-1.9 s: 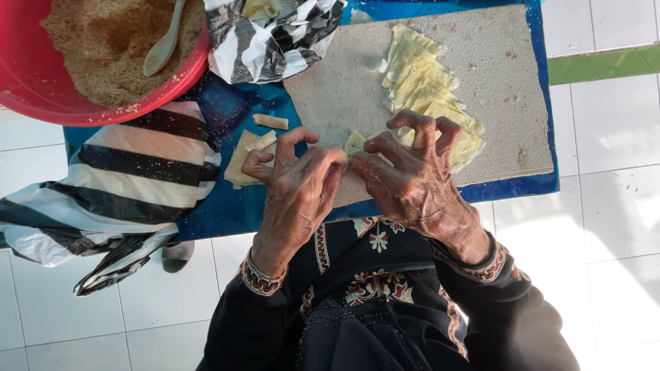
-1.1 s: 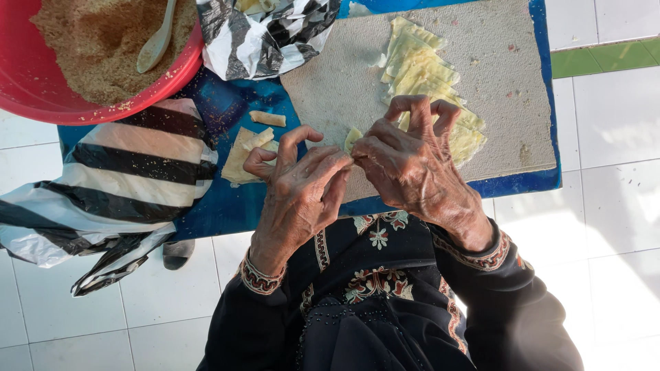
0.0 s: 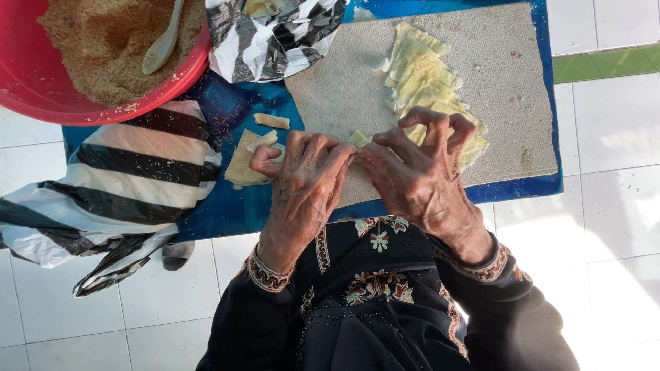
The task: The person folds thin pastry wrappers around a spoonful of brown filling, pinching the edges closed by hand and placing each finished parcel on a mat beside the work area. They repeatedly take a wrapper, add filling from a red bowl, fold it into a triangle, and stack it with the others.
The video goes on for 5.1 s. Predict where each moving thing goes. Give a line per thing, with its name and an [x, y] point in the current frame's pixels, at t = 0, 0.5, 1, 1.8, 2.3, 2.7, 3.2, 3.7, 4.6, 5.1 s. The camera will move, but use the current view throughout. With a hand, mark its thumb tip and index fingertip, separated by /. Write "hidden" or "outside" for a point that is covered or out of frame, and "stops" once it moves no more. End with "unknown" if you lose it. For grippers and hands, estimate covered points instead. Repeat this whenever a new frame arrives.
thin yellow pastry wrapper: [357, 142] [355, 143] [357, 139] [357, 138] [352, 131] [355, 125] [345, 118] [354, 146] [349, 97] [339, 89]
left hand: [346, 163]/[350, 152] [348, 165]/[352, 147] [346, 168]/[349, 146] [343, 156]/[349, 139] [341, 161]/[344, 130] [339, 152]/[343, 123] [335, 149]/[331, 110] [354, 157]/[346, 137] [345, 98]/[336, 85] [330, 94]/[328, 82]
right hand: [363, 174]/[369, 153] [361, 163]/[368, 148] [355, 167]/[366, 141] [374, 157]/[369, 128] [354, 161]/[365, 123] [359, 148]/[361, 105] [346, 133]/[352, 104] [351, 163]/[356, 136] [442, 9]/outside outside

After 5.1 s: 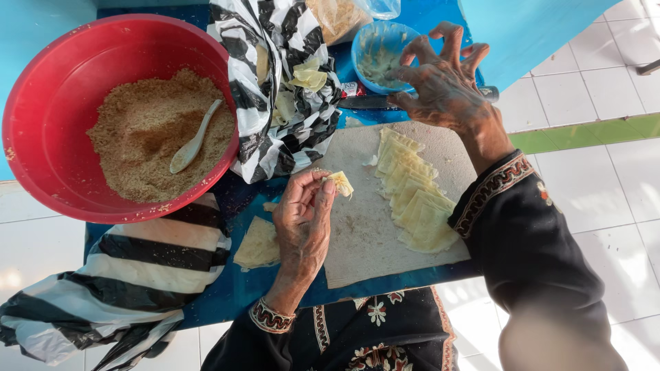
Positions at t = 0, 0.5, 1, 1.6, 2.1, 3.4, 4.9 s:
right hand: [393, 108]/[392, 85] [389, 120]/[401, 92] [353, 212]/[338, 182] [344, 210]/[350, 163] [347, 197]/[349, 181] [351, 197]/[360, 181] [349, 205]/[351, 180]

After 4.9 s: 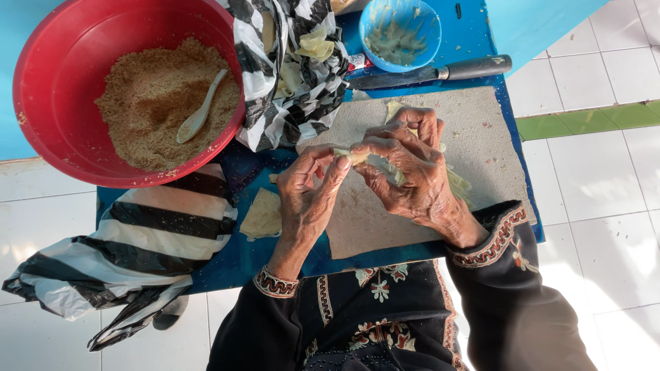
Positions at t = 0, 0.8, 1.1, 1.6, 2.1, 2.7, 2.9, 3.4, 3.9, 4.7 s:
thin yellow pastry wrapper: [352, 156] [550, 258] hidden hidden hidden hidden hidden hidden hidden hidden
thin yellow pastry wrapper: hidden [438, 207] [438, 207] [438, 207] [438, 207] [438, 204] [441, 199] [433, 147] [364, 203] [370, 210]
left hand: [347, 162]/[343, 154] [365, 189]/[343, 164] [368, 190]/[344, 168] [378, 190]/[359, 159] [389, 202]/[376, 169] [418, 233]/[436, 204] [421, 236]/[432, 201] [397, 226]/[395, 192] [338, 234]/[345, 223] [359, 247]/[346, 224]
right hand: [354, 175]/[357, 149] [551, 268]/[555, 260] [542, 187]/[540, 180] [555, 257]/[540, 248] [455, 202]/[449, 180] [447, 227]/[456, 212] [458, 204]/[464, 194] [448, 154]/[448, 148] [369, 242]/[363, 221] [403, 91]/[404, 64]

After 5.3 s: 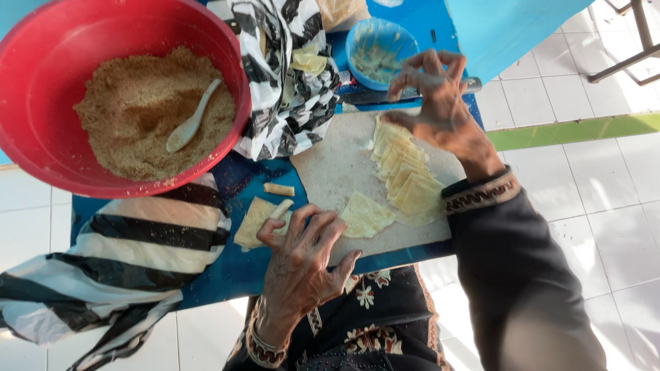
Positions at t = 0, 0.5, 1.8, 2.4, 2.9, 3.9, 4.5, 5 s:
white plastic soup spoon: [191, 124] [191, 124] [191, 124] [189, 124] [192, 110] [301, 136] [389, 207] [383, 214]
left hand: [357, 257]/[342, 229] [353, 254]/[340, 226] [355, 252]/[342, 233] [346, 258]/[335, 231] [344, 253]/[335, 230] [344, 253]/[333, 229] [345, 247]/[334, 227] [343, 243]/[334, 229]
right hand: [384, 129]/[393, 101] [380, 215]/[353, 197] [386, 164]/[382, 145] [208, 115]/[188, 89] [210, 108]/[187, 93] [321, 139]/[320, 128] [418, 221]/[406, 203] [428, 224]/[408, 213]

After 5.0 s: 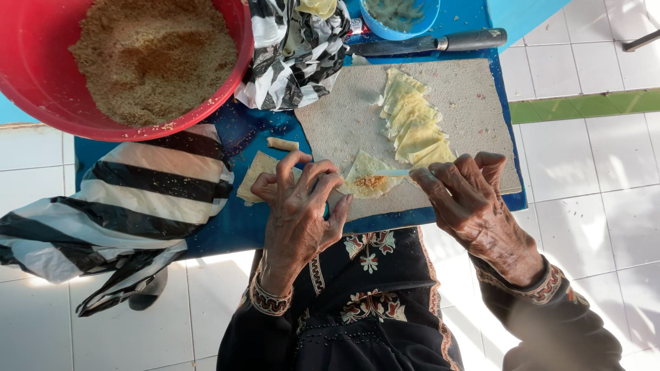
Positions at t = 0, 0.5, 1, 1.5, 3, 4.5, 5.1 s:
white plastic soup spoon: [390, 174] [281, 69] [189, 76] stops
left hand: [348, 200]/[338, 186] [345, 199]/[334, 184] [343, 194]/[336, 191] [349, 197]/[345, 189] [359, 203]/[361, 190] [355, 182]/[360, 169] [361, 186]/[361, 172]
right hand: [436, 183]/[417, 170] [315, 80]/[296, 63] [388, 178]/[393, 170] [407, 182]/[410, 168] [389, 199]/[382, 180] [373, 187]/[368, 174] [373, 183]/[372, 168]

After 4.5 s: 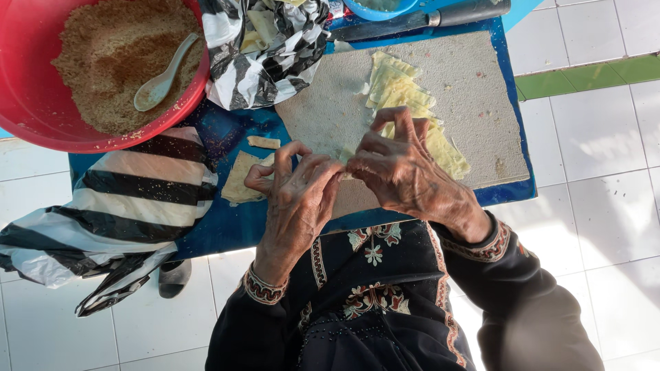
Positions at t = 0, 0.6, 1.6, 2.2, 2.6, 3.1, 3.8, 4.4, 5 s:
thin yellow pastry wrapper: [345, 167] [347, 163] [348, 157] [347, 156] [347, 156] [342, 158] [335, 137] [317, 168] [261, 111]
left hand: [337, 178]/[341, 165] [344, 182]/[343, 168] [343, 173]/[345, 158] [345, 178]/[340, 157] [340, 173]/[343, 157] [336, 174]/[335, 150] [302, 167]/[291, 139] [316, 179]/[309, 165] [357, 176]/[352, 144]
right hand: [355, 184]/[349, 171] [356, 179]/[353, 164] [355, 176]/[354, 157] [348, 179]/[355, 154] [356, 172]/[355, 150] [370, 173]/[352, 149] [342, 156]/[335, 109] [348, 186]/[355, 154] [436, 170]/[441, 162]

